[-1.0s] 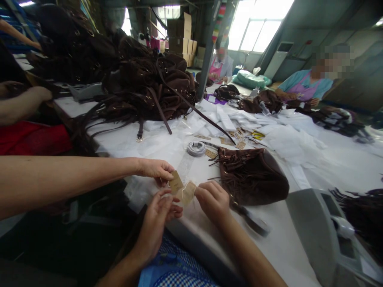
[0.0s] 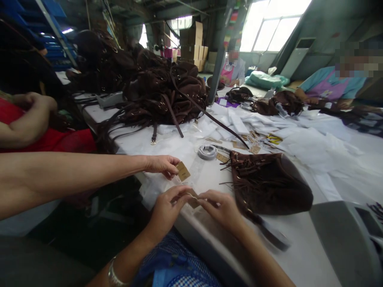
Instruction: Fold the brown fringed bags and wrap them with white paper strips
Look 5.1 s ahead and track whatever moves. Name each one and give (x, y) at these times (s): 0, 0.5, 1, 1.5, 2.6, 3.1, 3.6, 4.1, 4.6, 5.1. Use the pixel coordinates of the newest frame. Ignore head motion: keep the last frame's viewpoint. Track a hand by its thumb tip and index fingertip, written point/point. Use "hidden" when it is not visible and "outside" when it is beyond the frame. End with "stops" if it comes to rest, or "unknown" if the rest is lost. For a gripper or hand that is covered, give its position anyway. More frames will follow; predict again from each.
brown cardboard hang tag with string: (193, 199) (202, 188) (206, 196) (201, 194) (197, 203) (186, 204) (184, 204) (192, 195) (189, 208) (191, 209)
left hand: (191, 196)/(191, 189) (195, 208)/(198, 209) (196, 198)/(192, 185) (197, 195)/(194, 202) (191, 202)/(191, 206) (179, 193)/(180, 202) (175, 191)/(176, 194) (174, 203)/(171, 194) (191, 215)/(196, 211) (191, 214)/(194, 214)
right hand: (199, 202)/(195, 202) (209, 190)/(207, 190) (208, 191)/(204, 193) (216, 184)/(208, 193) (202, 196)/(203, 205) (193, 203)/(193, 212) (192, 201)/(193, 213) (199, 199)/(199, 204) (195, 229)/(190, 221) (198, 216)/(197, 218)

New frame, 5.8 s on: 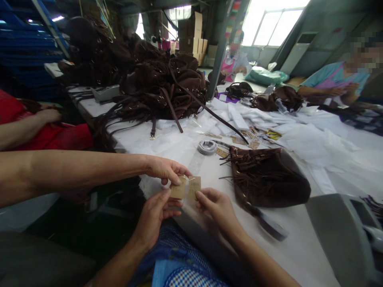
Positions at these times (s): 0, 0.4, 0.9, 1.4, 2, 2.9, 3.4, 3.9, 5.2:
brown cardboard hang tag with string: (194, 188) (190, 189) (188, 190) stops
left hand: (170, 190)/(178, 191) (175, 192)/(180, 194) (176, 194)/(178, 197) (175, 195)/(176, 200) (174, 195)/(176, 200) (174, 195)/(176, 200) (174, 196)/(177, 200) (176, 197)/(178, 201) (180, 202)/(183, 203)
right hand: (197, 192)/(195, 197) (194, 192)/(190, 199) (187, 197)/(186, 202) (185, 199)/(185, 202) (186, 199)/(185, 201) (186, 199)/(185, 202) stops

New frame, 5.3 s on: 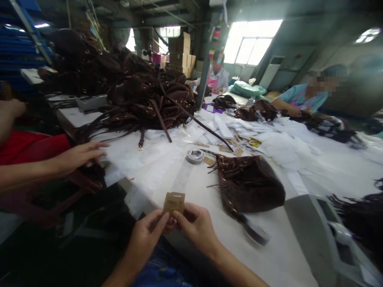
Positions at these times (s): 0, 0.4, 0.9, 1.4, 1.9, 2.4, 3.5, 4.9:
brown cardboard hang tag with string: (175, 203) (250, 124) hidden hidden hidden hidden hidden hidden
brown cardboard hang tag: (173, 203) (249, 122) hidden hidden hidden hidden hidden hidden
brown fringed bag: (249, 184) (249, 184) (247, 183) (238, 187) (230, 189) (228, 192) (228, 197) (230, 199)
left hand: (169, 215)/(173, 216) (175, 206)/(176, 206) (219, 190)/(215, 180) (225, 167)/(228, 159) (223, 199)/(216, 187) (214, 192)/(211, 187) (202, 196)/(201, 184) (237, 201)/(235, 200)
right hand: (175, 212)/(174, 215) (246, 130)/(243, 133) (270, 174)/(271, 168) (274, 216)/(269, 205) (266, 210)/(268, 199) (263, 222)/(265, 204) (262, 233)/(262, 220) (260, 231)/(261, 213)

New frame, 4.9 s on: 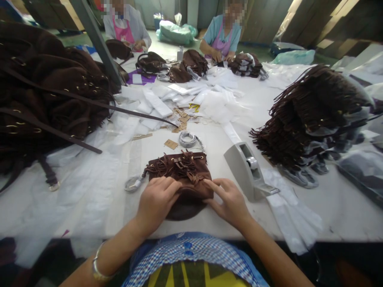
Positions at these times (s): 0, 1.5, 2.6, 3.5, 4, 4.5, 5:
left hand: (182, 191)/(181, 190) (169, 196)/(177, 188) (168, 199)/(179, 190) (181, 206)/(185, 194) (181, 222)/(190, 210) (152, 222)/(157, 210) (159, 205)/(155, 190)
right hand: (207, 198)/(204, 184) (211, 196)/(210, 191) (221, 195)/(217, 191) (212, 197)/(207, 188) (211, 207)/(201, 206) (187, 218)/(177, 204) (190, 205)/(184, 200)

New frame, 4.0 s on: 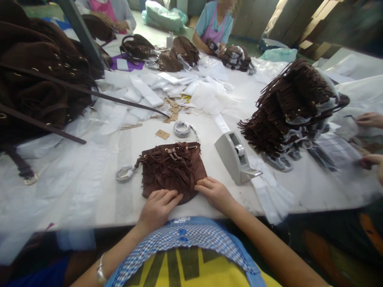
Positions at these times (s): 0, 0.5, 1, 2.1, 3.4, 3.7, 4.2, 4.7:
brown fringed bag: (172, 171) (171, 173) (169, 173) (169, 176) (172, 174) (170, 177) (170, 177) (173, 181)
left hand: (175, 206)/(183, 196) (145, 208)/(150, 197) (152, 192)/(148, 178) (164, 199)/(167, 183) (180, 195)/(177, 177) (143, 191)/(141, 181) (159, 183)/(155, 186) (168, 182)/(172, 173)
right hand: (202, 191)/(193, 191) (180, 203)/(170, 190) (183, 190)/(177, 186) (189, 200)/(183, 190) (190, 182)/(180, 176) (178, 181)/(170, 173) (179, 181)/(171, 173) (177, 188)/(172, 177)

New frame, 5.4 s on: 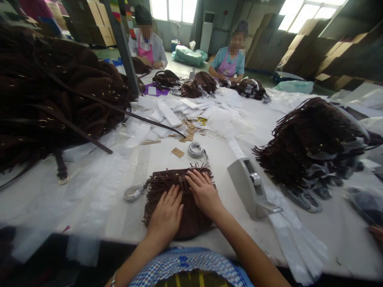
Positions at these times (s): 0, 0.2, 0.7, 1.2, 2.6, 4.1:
brown fringed bag: (181, 202) (182, 203) (182, 201) (182, 208) (186, 190) (182, 192)
left hand: (181, 205)/(184, 191) (181, 205)/(183, 191) (182, 205)/(183, 192) (184, 216)/(187, 204) (183, 181)/(188, 176) (180, 177)/(182, 177)
right hand: (196, 186)/(189, 176) (212, 179)/(210, 170) (220, 195)/(218, 195) (201, 199)/(196, 198) (193, 179)/(188, 178) (190, 180)/(184, 177)

